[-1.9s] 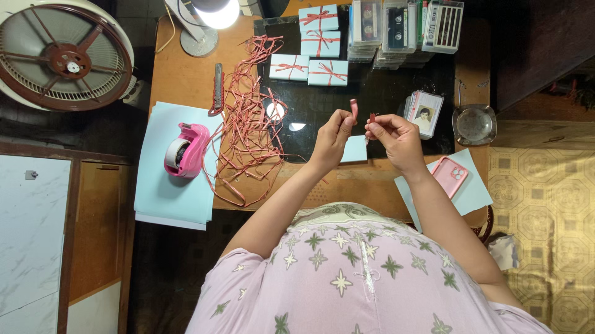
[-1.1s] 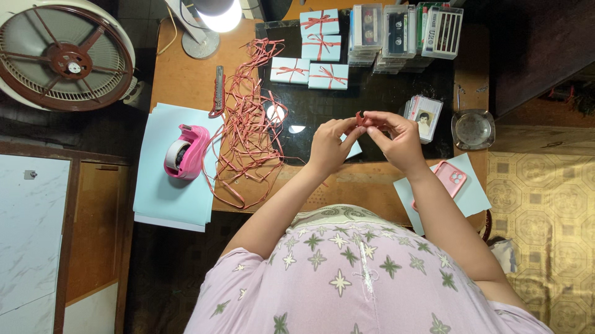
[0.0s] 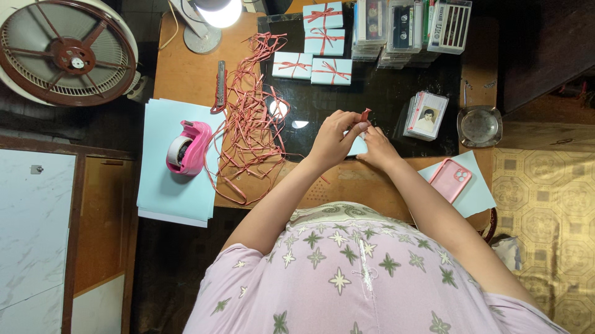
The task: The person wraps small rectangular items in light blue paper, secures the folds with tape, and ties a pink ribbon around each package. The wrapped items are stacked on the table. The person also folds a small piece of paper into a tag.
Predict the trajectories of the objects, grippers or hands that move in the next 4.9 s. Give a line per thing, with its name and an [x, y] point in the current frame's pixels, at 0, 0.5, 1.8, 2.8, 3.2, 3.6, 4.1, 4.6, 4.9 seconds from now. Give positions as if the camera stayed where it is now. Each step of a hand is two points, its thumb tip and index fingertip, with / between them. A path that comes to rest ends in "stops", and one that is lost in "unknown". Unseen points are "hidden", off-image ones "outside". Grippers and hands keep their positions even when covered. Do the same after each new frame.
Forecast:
single pink ribbon: [365, 116] [358, 113] [348, 142] [350, 143] [352, 141] [348, 139] stops
left hand: [367, 124]/[364, 122] [360, 118]/[362, 122] [337, 136]/[334, 132] [339, 137]/[332, 139] [337, 137]/[338, 147] [329, 131]/[333, 141] [338, 131]/[341, 138] [340, 136]/[333, 118] [328, 128]/[330, 110]
right hand: [359, 158]/[356, 132] [363, 115]/[358, 113] [360, 152]/[365, 153] [366, 148]/[367, 154] [369, 142]/[370, 148] [366, 143]/[364, 147] [362, 143]/[361, 146] [362, 145]/[367, 139] [362, 143]/[359, 142]

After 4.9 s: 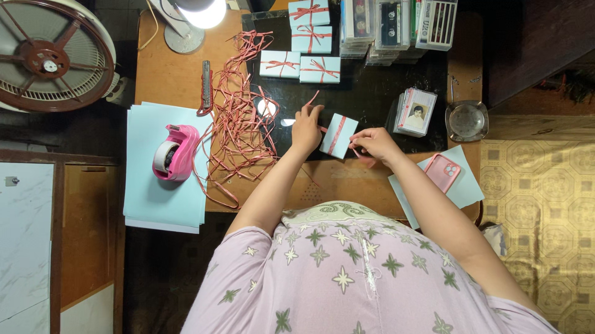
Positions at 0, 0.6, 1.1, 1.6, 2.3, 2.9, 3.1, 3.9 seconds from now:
light blue wrapped package: [338, 135] [338, 135] [338, 135] [338, 135] [340, 141] [332, 151] [334, 147] [338, 152]
single pink ribbon: [337, 135] [338, 134] [338, 132] [343, 124] [343, 132] [336, 142] [334, 148] [339, 147]
left hand: [319, 126]/[321, 108] [312, 135]/[311, 125] [312, 121]/[309, 119] [341, 127]/[336, 114] [342, 123]/[337, 133] [341, 125]/[337, 138] [343, 137]/[329, 136] [334, 148]/[343, 141]
right hand: [354, 141]/[351, 140] [355, 137]/[354, 136] [354, 133]/[353, 132] [346, 132]/[346, 129] [345, 134]/[346, 134] [347, 142]/[347, 139] [341, 157]/[338, 152] [342, 142]/[335, 138]

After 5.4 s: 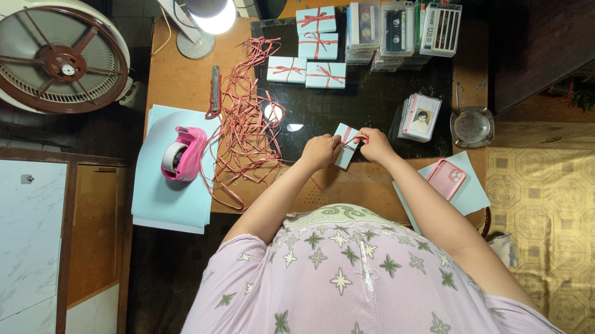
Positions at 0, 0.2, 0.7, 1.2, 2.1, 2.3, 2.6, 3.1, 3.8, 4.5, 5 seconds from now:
light blue wrapped package: [345, 147] [345, 147] [339, 148] [338, 146] [335, 146] [335, 151] [339, 153] [335, 151] [338, 152] [340, 160] [339, 161]
single pink ribbon: [346, 142] [346, 142] [338, 146] [338, 145] [335, 145] [340, 147] [338, 151] [341, 150] [340, 152] [342, 158] [342, 160]
left hand: [342, 144]/[335, 146] [341, 144]/[335, 144] [333, 147]/[328, 148] [338, 139]/[340, 143] [332, 136]/[331, 142] [337, 141]/[331, 142] [335, 142]/[330, 142] [345, 154]/[342, 152] [337, 158]/[335, 154] [341, 163]/[332, 164] [341, 169]/[334, 169]
right hand: [366, 145]/[358, 143] [351, 137]/[359, 141] [347, 148]/[356, 147] [341, 144]/[344, 148] [344, 153]/[339, 148] [341, 156]/[341, 156] [343, 161]/[343, 159] [347, 157]/[341, 158] [343, 156]/[344, 157] [343, 161]/[346, 165] [344, 164]/[345, 166]

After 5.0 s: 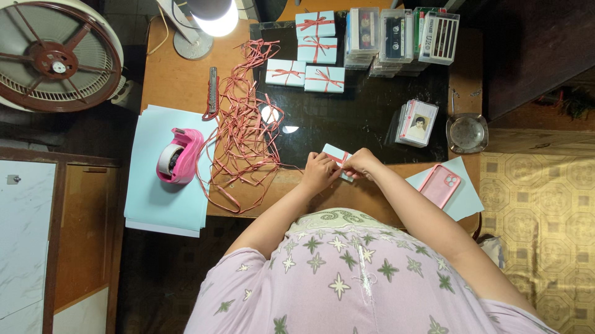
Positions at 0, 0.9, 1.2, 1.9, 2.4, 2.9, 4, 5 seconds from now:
light blue wrapped package: [338, 162] [341, 154] [343, 154] [343, 154] [342, 153] [346, 156] [371, 123] [362, 115]
single pink ribbon: [341, 161] [342, 153] [343, 153] [343, 152] [342, 155] [345, 156] [371, 118] [360, 115]
left hand: [341, 171]/[334, 171] [338, 163]/[332, 163] [340, 162]/[333, 161] [337, 165]/[338, 160] [337, 172]/[342, 161] [342, 178]/[329, 145] [342, 138]/[326, 89] [326, 112]/[333, 112]
right hand: [343, 166]/[344, 168] [350, 152]/[350, 152] [347, 154]/[352, 154] [347, 149]/[350, 150] [344, 155]/[345, 153] [350, 147]/[352, 135] [397, 119]/[392, 104] [397, 126]/[392, 108]

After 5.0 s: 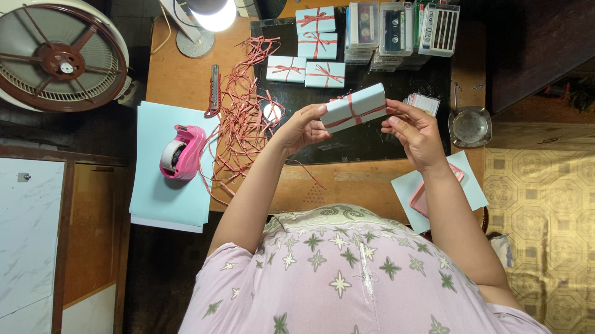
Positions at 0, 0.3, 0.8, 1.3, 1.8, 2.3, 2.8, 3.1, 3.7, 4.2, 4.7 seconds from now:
light blue wrapped package: [353, 109] [353, 112] [333, 121] [327, 79] [316, 70] [306, 51] [303, 49] [294, 45] stops
single pink ribbon: [352, 109] [353, 105] [337, 120] [328, 78] [317, 71] [305, 49] [302, 46] [295, 44] stops
tangled pile of pink ribbons: [243, 126] [243, 126] [243, 126] [242, 122] [262, 133] [269, 139] [267, 136] [264, 135] [250, 126] [249, 123] [265, 128]
left hand: [322, 107]/[330, 107] [327, 123]/[317, 92] [315, 143]/[308, 98] [288, 141]/[275, 110] [265, 79]/[271, 55] [277, 108]/[264, 93] [280, 107]/[266, 87] [280, 109]/[264, 88] [283, 169]/[271, 135] [270, 140]/[256, 118] [360, 159]/[364, 141]
right hand: [393, 120]/[388, 102] [396, 117]/[385, 105] [353, 128]/[351, 120] [338, 86]/[346, 75] [324, 76]/[331, 66] [311, 53]/[317, 43] [295, 59]/[300, 51] [287, 67]/[292, 53] [276, 152]/[281, 125] [277, 148]/[275, 124] [380, 155]/[388, 137]

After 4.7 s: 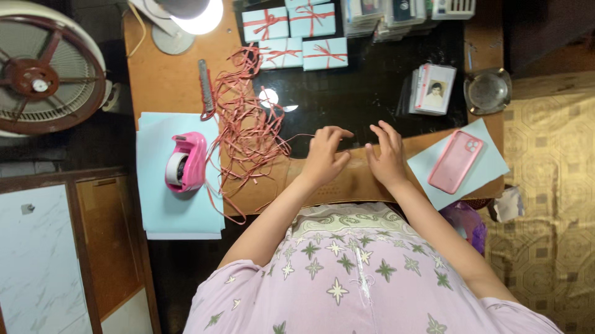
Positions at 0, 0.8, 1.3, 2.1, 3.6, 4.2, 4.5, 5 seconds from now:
small light blue paper sheet: [458, 165] [458, 165] [459, 159] [427, 138] [339, 131] [348, 114] stops
pink phone case: [456, 161] [456, 161] [445, 157] [410, 156] [396, 165] [409, 158] [418, 158] [450, 155]
cassette case with portrait cover: [435, 89] [435, 89] [431, 89] [429, 89] [338, 127] [340, 117] [338, 112] [335, 113]
left hand: [346, 156]/[348, 137] [423, 175]/[421, 149] [426, 156]/[422, 151] [403, 143]/[405, 135] [308, 119]/[302, 118] [337, 127]/[328, 101] [348, 133]/[345, 108] [333, 138]/[313, 115]
right hand: [368, 146]/[373, 127] [411, 117]/[443, 75] [408, 113]/[434, 76] [407, 115]/[430, 76] [338, 115]/[337, 102] [375, 171]/[372, 152] [388, 178]/[381, 155] [383, 156]/[387, 131]

